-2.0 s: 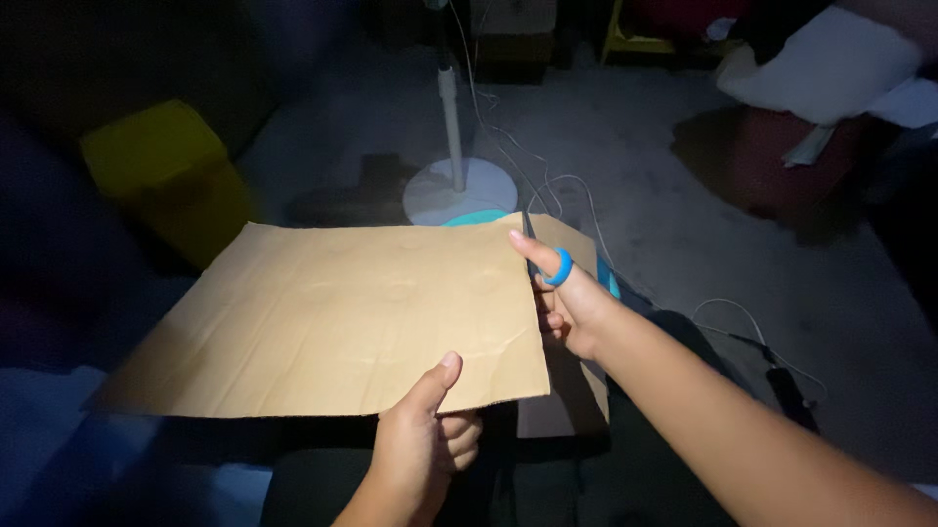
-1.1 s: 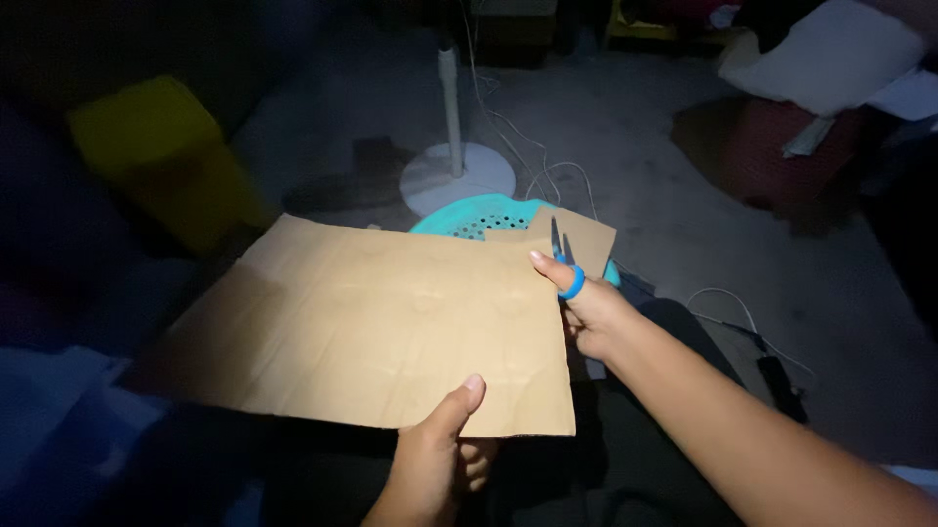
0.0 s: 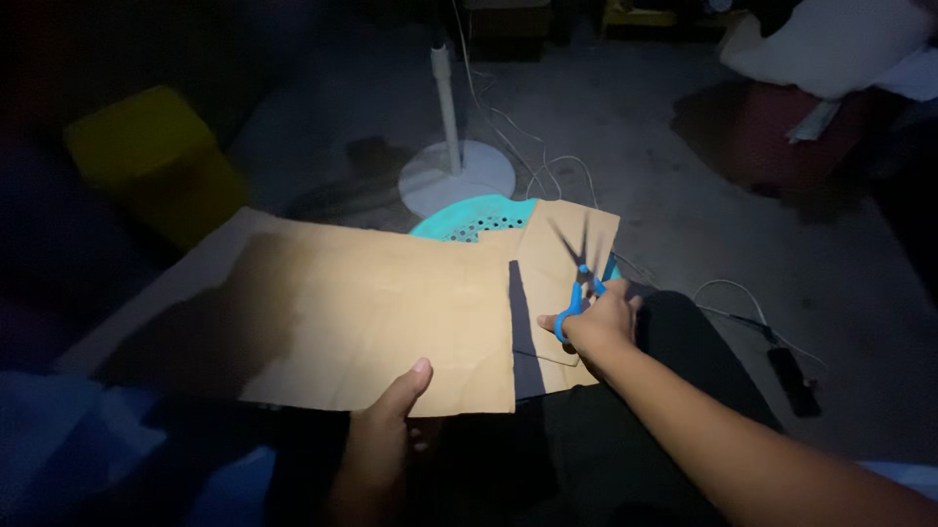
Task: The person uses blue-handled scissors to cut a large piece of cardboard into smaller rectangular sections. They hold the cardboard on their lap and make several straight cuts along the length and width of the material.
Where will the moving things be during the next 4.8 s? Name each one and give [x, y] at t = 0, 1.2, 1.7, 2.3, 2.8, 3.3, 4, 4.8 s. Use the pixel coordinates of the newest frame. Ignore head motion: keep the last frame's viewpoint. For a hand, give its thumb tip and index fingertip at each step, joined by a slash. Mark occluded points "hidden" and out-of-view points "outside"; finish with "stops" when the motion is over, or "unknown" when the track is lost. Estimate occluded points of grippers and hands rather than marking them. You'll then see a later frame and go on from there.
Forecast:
blue-handled scissors: [582, 281] [602, 268] [591, 267] [588, 285] [581, 297] [580, 287] [564, 301] [594, 291]
large cardboard sheet: [322, 315] [438, 307] stops
rectangular cardboard piece with a notched corner: [560, 281] [549, 283] [542, 295] [530, 332] [515, 356] [510, 366] [511, 363] [518, 342]
rectangular cardboard piece: [554, 375] [535, 390] [539, 392] [553, 435] [540, 453] stops
left hand: [425, 362]/[430, 375] [586, 429]/[580, 493] [468, 300]/[479, 324] [480, 322]/[459, 309] [504, 358]/[450, 322] [516, 354]/[470, 319] [481, 335]/[481, 317] [477, 328]/[480, 314]
right hand: [540, 322]/[600, 289] [553, 310]/[548, 306] [544, 312]/[556, 299] [551, 344]/[553, 324] [560, 346]/[584, 322] [556, 334]/[582, 309] [543, 343]/[561, 320] [561, 311]/[587, 294]

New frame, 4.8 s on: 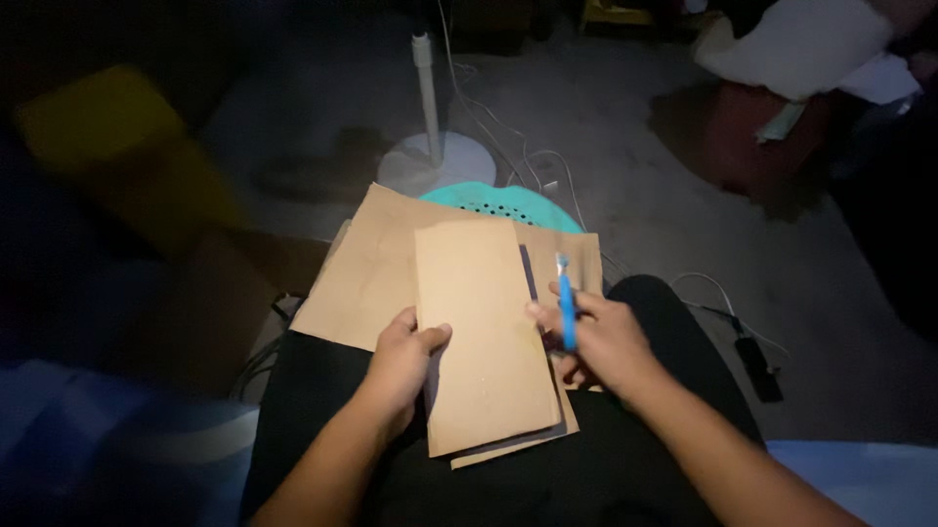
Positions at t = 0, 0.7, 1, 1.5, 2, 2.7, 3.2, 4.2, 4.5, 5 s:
blue-handled scissors: [564, 290] [658, 233] [656, 235] [678, 256] [623, 261] [567, 320] [553, 320] [536, 315] stops
rectangular cardboard piece with a notched corner: [481, 337] [540, 343] [539, 330] [559, 329] [514, 310] [525, 299] [518, 300] [507, 316] [502, 331] [501, 332]
left hand: [447, 326]/[451, 313] [484, 275]/[485, 281] [528, 296]/[454, 244] [540, 261]/[494, 202] [472, 234]/[474, 235] [498, 233]/[491, 216] [486, 230]/[493, 227] [473, 248]/[483, 252] [464, 251]/[474, 249] [462, 253]/[475, 252]
right hand: [532, 309]/[557, 293] [609, 246]/[586, 238] [606, 265]/[578, 242] [641, 246]/[609, 239] [585, 317]/[595, 305] [532, 377]/[574, 385] [525, 385]/[566, 386] [511, 382]/[552, 371] stops

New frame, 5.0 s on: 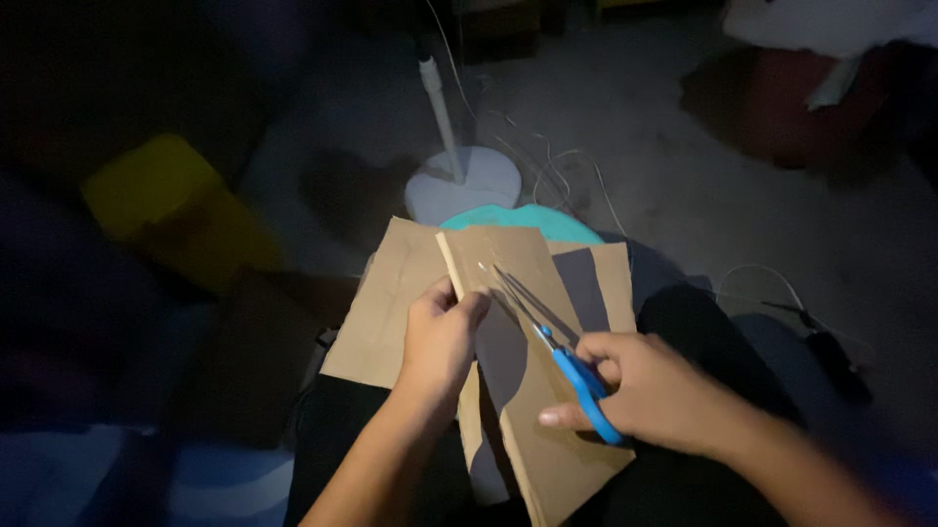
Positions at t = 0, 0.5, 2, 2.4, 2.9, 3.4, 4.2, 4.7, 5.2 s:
blue-handled scissors: [555, 348] [555, 352] [614, 302] [644, 289] [607, 359] [645, 256] [561, 363] stops
rectangular cardboard piece with a notched corner: [528, 366] [527, 357] [506, 350] [514, 382] [495, 343] [512, 244] [453, 189] [463, 184] [465, 191]
left hand: [481, 289]/[494, 285] [477, 292]/[488, 291] [442, 264]/[472, 276] [495, 277]/[487, 292] [436, 251]/[438, 267] [502, 257]/[478, 240] [428, 200]/[419, 193] [439, 192]/[423, 188] [444, 199]/[427, 188]
right hand: [539, 416]/[583, 401] [541, 424]/[585, 406] [603, 341]/[600, 357] [623, 327]/[620, 353] [593, 402]/[605, 427] [618, 313]/[636, 319] [547, 440]/[560, 423] [551, 432]/[570, 438] [555, 433]/[569, 435]

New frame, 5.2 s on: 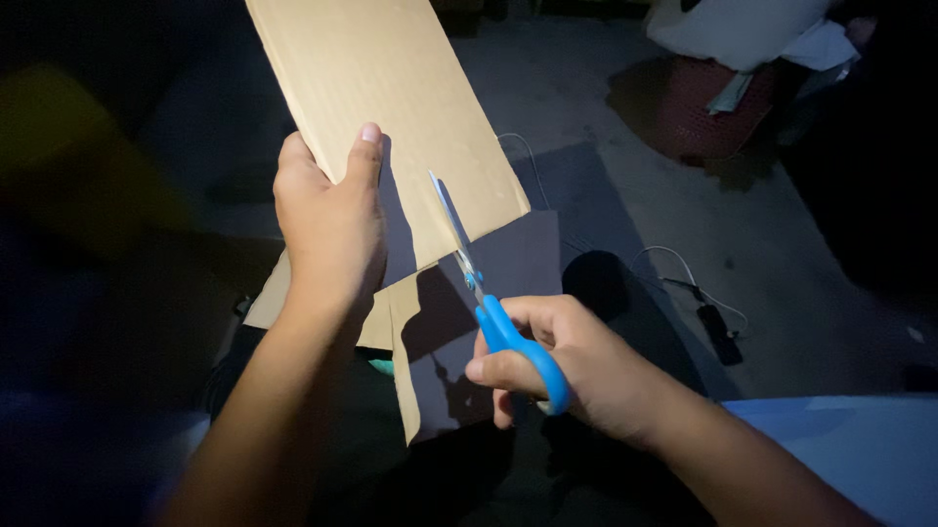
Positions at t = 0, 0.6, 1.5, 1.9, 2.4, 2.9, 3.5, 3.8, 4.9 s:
blue-handled scissors: [482, 297] [477, 300] [484, 304] [486, 288] [503, 268] [475, 295] [479, 293] [476, 283] [470, 279]
rectangular cardboard piece with a notched corner: [391, 124] [378, 123] [414, 159] [403, 150] [444, 154] [389, 165] [422, 171] [417, 170] [429, 175]
left hand: [367, 129]/[350, 119] [354, 132]/[337, 123] [393, 169]/[377, 160] [330, 166]/[372, 162] [415, 205]/[426, 255] [337, 158]/[346, 166] [380, 153]/[380, 164] [370, 155]/[374, 172] [373, 160]/[387, 184]
right hand: [468, 364]/[483, 370] [464, 364]/[484, 374] [448, 355]/[475, 382] [458, 339]/[482, 366] [474, 308]/[508, 337] [449, 348]/[492, 369] [455, 320]/[485, 356] [451, 336]/[486, 345] [443, 311]/[475, 328]

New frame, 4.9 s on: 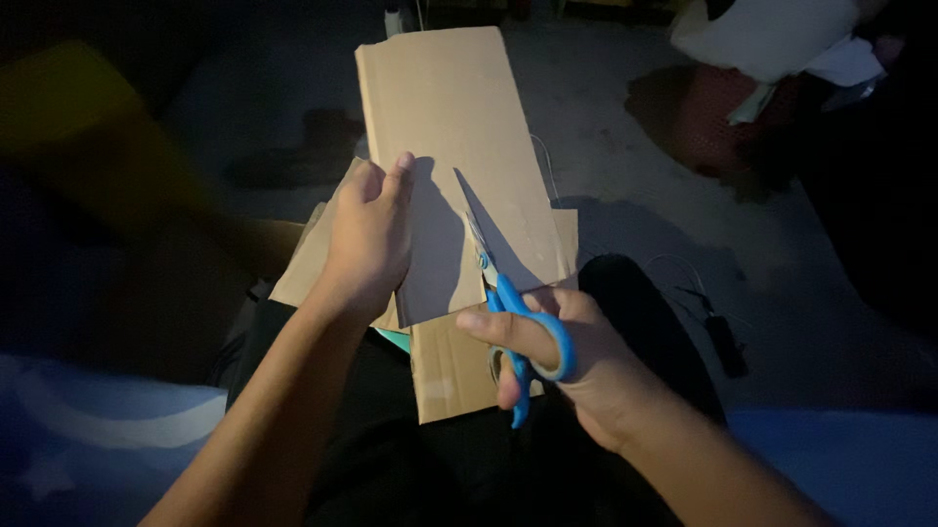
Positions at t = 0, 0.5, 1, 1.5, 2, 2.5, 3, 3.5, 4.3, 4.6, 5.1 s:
blue-handled scissors: [497, 284] [497, 286] [513, 296] [496, 280] [497, 277] [490, 290] [505, 265] [496, 260] [507, 268] [499, 248] [533, 226]
rectangular cardboard piece with a notched corner: [457, 176] [454, 184] [469, 226] [455, 197] [462, 197] [457, 202] [451, 205] [460, 219] [482, 225] [475, 197] [472, 191]
left hand: [403, 158]/[414, 182] [404, 176]/[410, 200] [427, 209]/[435, 222] [415, 188]/[422, 213] [429, 181]/[422, 201] [422, 187]/[419, 203] [428, 195]/[415, 208] [440, 201]/[427, 211] [459, 228]/[440, 239] [444, 182]/[446, 199] [428, 166]/[443, 173]
right hand: [470, 315]/[498, 333] [481, 318]/[495, 347] [495, 327]/[508, 360] [470, 321]/[496, 339] [472, 308]/[481, 351] [467, 326]/[489, 370] [496, 271]/[504, 334] [476, 264]/[495, 324] [501, 220]/[499, 322] [471, 276]/[492, 304] [544, 228]/[544, 290]

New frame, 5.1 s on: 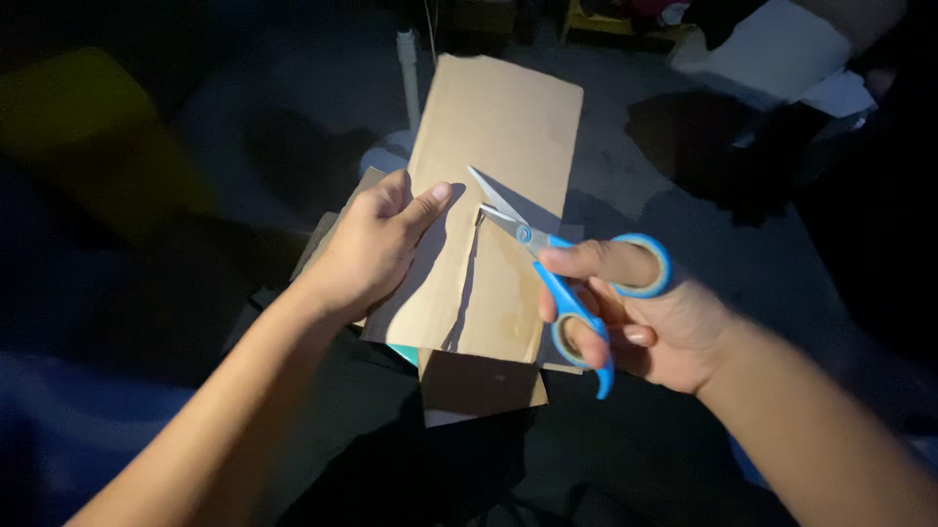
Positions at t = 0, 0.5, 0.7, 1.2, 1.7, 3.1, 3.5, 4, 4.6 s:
blue-handled scissors: [542, 249] [528, 254] [532, 250] [519, 244] [529, 249] [517, 257] [542, 234] [537, 241] [522, 245]
rectangular cardboard piece with a notched corner: [481, 212] [492, 207] [499, 212] [484, 219] [476, 227] [493, 236] [524, 248] [513, 248] [501, 272]
left hand: [440, 188]/[453, 195] [472, 193]/[458, 194] [478, 197]/[468, 211] [459, 187]/[464, 183] [461, 203]/[460, 188] [453, 164]/[441, 179] [473, 161]/[482, 187] [466, 164]/[467, 185] [467, 193]/[462, 206]
right hand: [554, 251]/[552, 309] [526, 252]/[521, 323] [540, 225]/[524, 313] [504, 262]/[511, 307] [523, 275]/[523, 317] [500, 281]/[529, 336] [532, 245]/[506, 277] [507, 279]/[505, 299] [513, 253]/[496, 298]

